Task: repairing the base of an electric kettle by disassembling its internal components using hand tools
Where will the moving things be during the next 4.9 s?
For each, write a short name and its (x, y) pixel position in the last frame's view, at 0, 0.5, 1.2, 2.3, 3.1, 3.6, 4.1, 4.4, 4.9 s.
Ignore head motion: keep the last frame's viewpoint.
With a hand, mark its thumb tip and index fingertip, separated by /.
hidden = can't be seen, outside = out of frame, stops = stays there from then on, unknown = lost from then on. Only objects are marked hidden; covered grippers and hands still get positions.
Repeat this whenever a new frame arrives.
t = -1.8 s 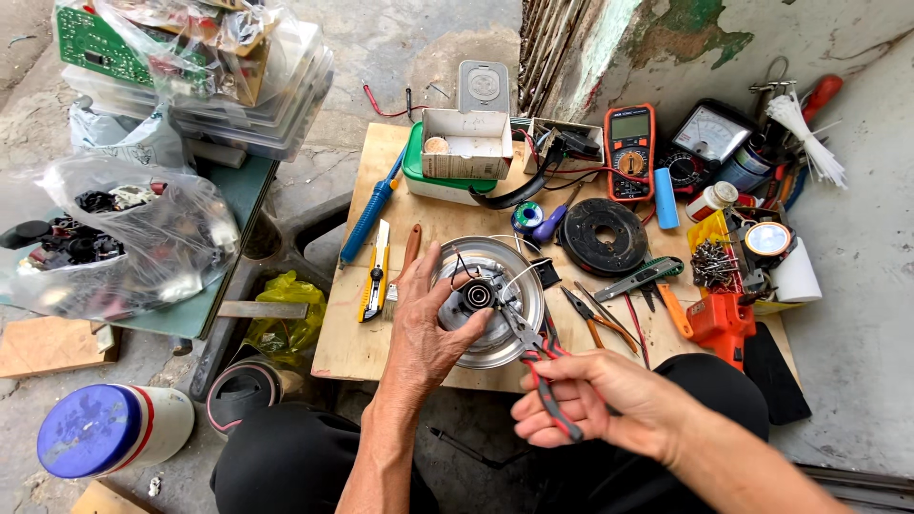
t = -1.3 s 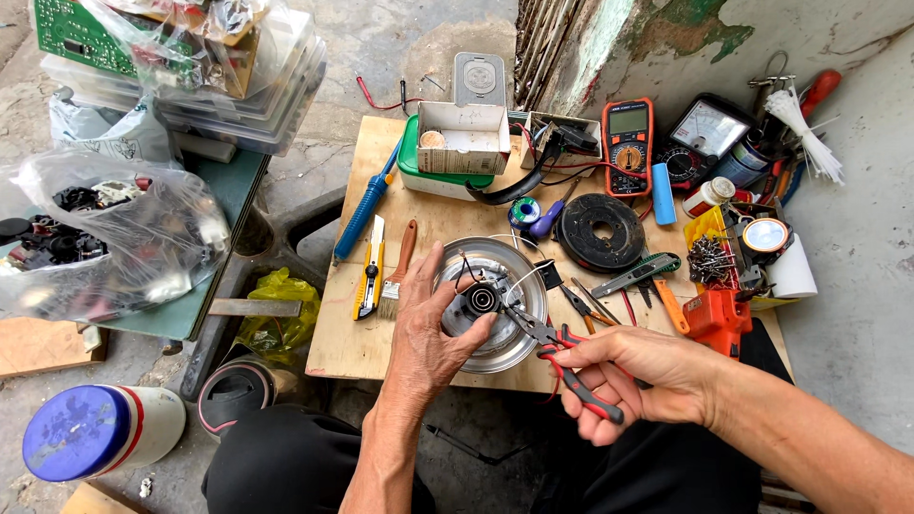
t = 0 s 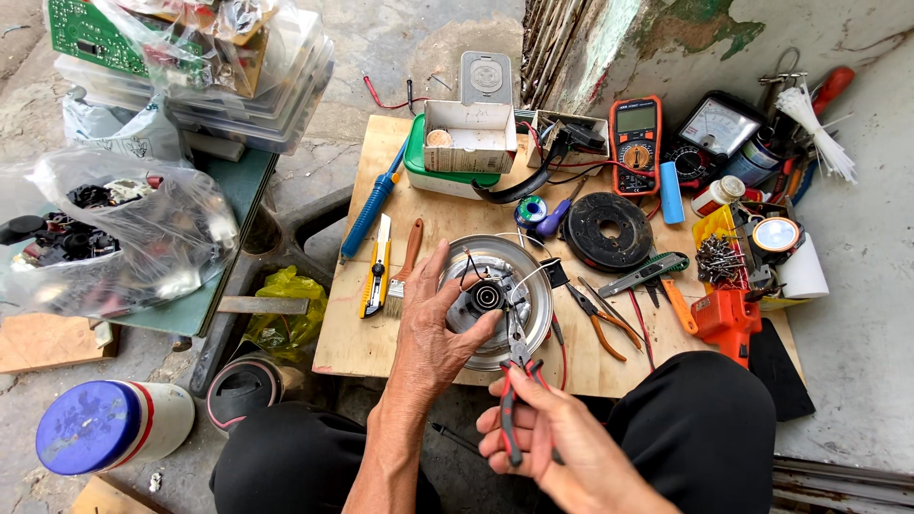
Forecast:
red and grey long-nose pliers: (520, 381) (566, 360) (552, 372) (576, 348) (574, 348) (573, 346) (578, 347) stops
right hand: (514, 369)/(495, 392) (555, 365)/(548, 389) (544, 374)/(523, 396) (576, 357)/(570, 387) (573, 360)/(560, 387) (573, 360)/(569, 387) (574, 358)/(577, 384) (576, 358)/(582, 383) (573, 351)/(584, 370)

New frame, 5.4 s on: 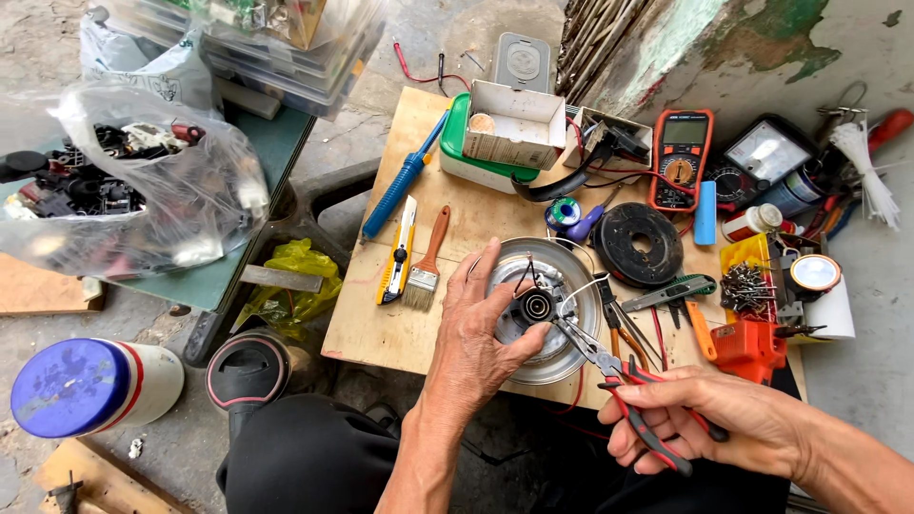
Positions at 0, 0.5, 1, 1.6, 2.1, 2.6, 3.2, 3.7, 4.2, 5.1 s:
round metal kettle base with wires: (536, 310) (540, 315) (545, 319) (552, 322) (554, 323) (564, 325) (540, 321) (554, 312) (595, 314) (600, 316)
red and grey long-nose pliers: (628, 385) (635, 382) (639, 382) (644, 385) (638, 393) (627, 409) (628, 434) (619, 424) (650, 424) (670, 405)
left hand: (544, 330)/(534, 290) (547, 334)/(537, 294) (552, 339)/(544, 299) (558, 342)/(552, 300) (560, 342)/(552, 299) (563, 350)/(547, 282) (487, 289)/(480, 246) (539, 250)/(509, 212) (542, 290)/(537, 256) (549, 293)/(545, 258)
right hand: (621, 396)/(605, 423) (630, 392)/(614, 417) (632, 392)/(630, 417) (628, 389)/(641, 418) (623, 394)/(635, 421) (609, 403)/(616, 430) (622, 465)/(586, 462) (608, 435)/(580, 451) (642, 437)/(614, 441) (661, 415)/(653, 439)

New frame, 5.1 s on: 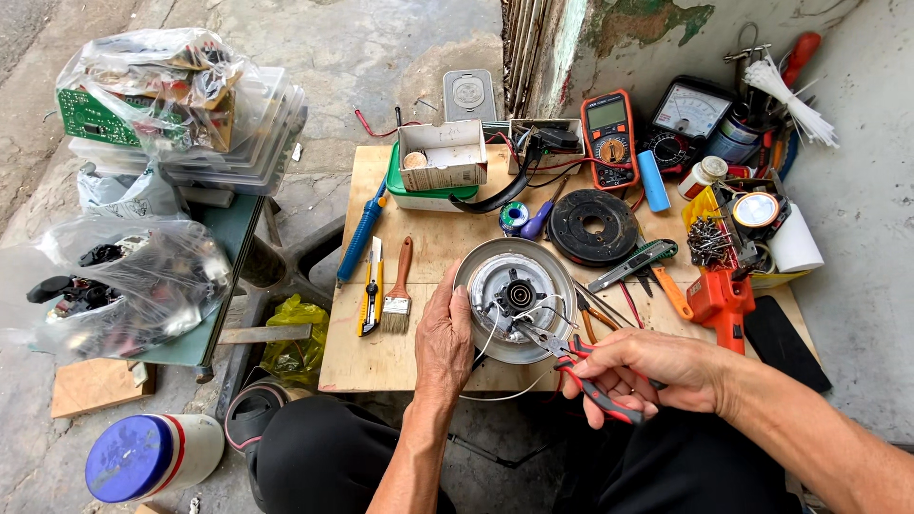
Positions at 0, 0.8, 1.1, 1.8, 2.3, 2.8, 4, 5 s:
red and grey long-nose pliers: (580, 363) (539, 382) (519, 385) (575, 376) (582, 359) (585, 348) (566, 380) (581, 357)
left hand: (460, 290)/(461, 262) (459, 298)/(459, 266) (461, 290)/(466, 267) (469, 269)/(476, 254) stops
right hand: (573, 373)/(570, 397) (530, 377)/(530, 405) (513, 376)/(501, 402) (573, 390)/(564, 415) (580, 374)/(587, 401) (580, 357)/(594, 384) (559, 386)/(549, 413) (579, 370)/(582, 398)

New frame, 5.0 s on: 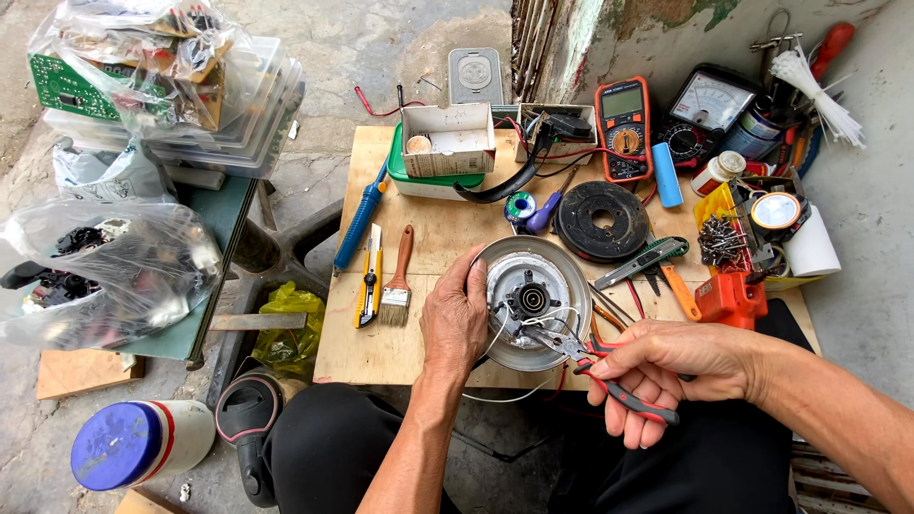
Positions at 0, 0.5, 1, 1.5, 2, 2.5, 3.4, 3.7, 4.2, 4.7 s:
round metal kettle base with wires: (530, 303) (529, 304) (529, 304) (530, 303) (531, 303) (503, 249) (482, 229) stops
red and grey long-nose pliers: (596, 363) (585, 375) (559, 393) (592, 374) (597, 367) (553, 313) (525, 287) (527, 277) (522, 280) (521, 284)
left hand: (478, 266)/(483, 248) (478, 266)/(485, 249) (478, 266)/(485, 249) (477, 264)/(484, 247) (479, 265)/(485, 248) (460, 207)/(464, 193) (437, 187)/(441, 179) stops
right hand: (593, 376)/(594, 405) (574, 379)/(579, 406) (546, 391)/(531, 414) (583, 384)/(584, 415) (585, 381)/(590, 410) (537, 314)/(546, 338) (517, 294)/(516, 323) (520, 287)/(524, 314) (511, 287)/(515, 316) (514, 291)/(513, 317)

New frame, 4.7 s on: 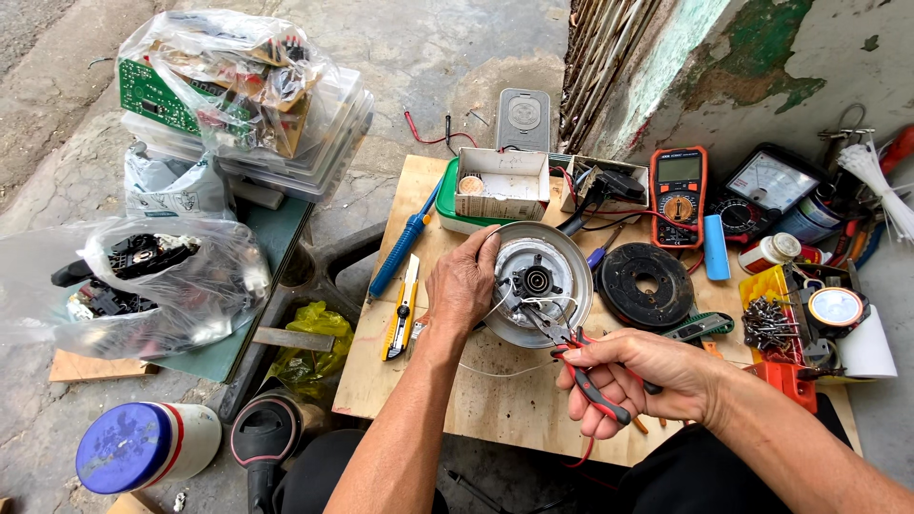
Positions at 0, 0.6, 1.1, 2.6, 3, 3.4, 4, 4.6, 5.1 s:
red and grey long-nose pliers: (577, 354) (577, 356) (564, 357) (585, 351) (562, 362) (539, 365) (556, 374) stops
right hand: (569, 361)/(564, 388) (571, 364)/(565, 390) (553, 359)/(554, 382) (571, 358)/(581, 380) (546, 357)/(547, 383) (535, 358)/(525, 383) (544, 372)/(528, 393) (544, 373)/(529, 394) (545, 371)/(537, 390)

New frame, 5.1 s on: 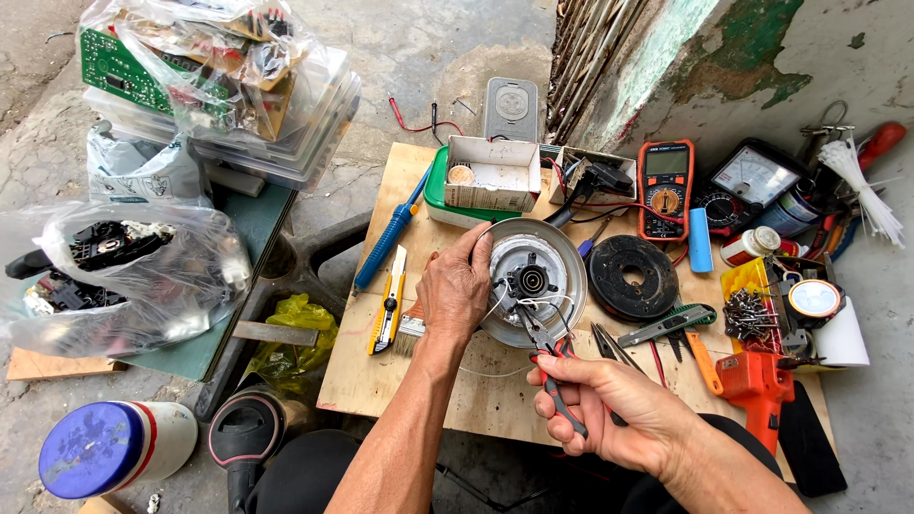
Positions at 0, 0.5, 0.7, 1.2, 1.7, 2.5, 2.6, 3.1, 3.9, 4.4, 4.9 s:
round metal kettle base with wires: (530, 283) (530, 286) (529, 287) (531, 286) (535, 284) (533, 284) (534, 283) (543, 297) (534, 346) (532, 343) (539, 347)
red and grey long-nose pliers: (554, 363) (539, 365) (533, 365) (562, 366) (581, 355) (568, 359) (568, 359) (653, 381) (759, 481) stops
left hand: (487, 237)/(490, 225) (484, 242)/(484, 226) (485, 242)/(484, 228) (493, 237)/(494, 225) (494, 236)/(497, 224) (493, 235)/(493, 224) (494, 236)/(495, 225) (499, 250)/(498, 239) (485, 310)/(480, 301) (485, 308)/(480, 300) (493, 307)/(489, 293)
right hand: (541, 362)/(532, 381) (530, 356)/(523, 382) (521, 354)/(515, 380) (554, 370)/(538, 390) (565, 360)/(563, 388) (552, 355)/(569, 380) (552, 358)/(559, 383) (646, 404)/(664, 415) (566, 432)/(558, 427) (551, 453)/(544, 443) (570, 361)/(572, 354)

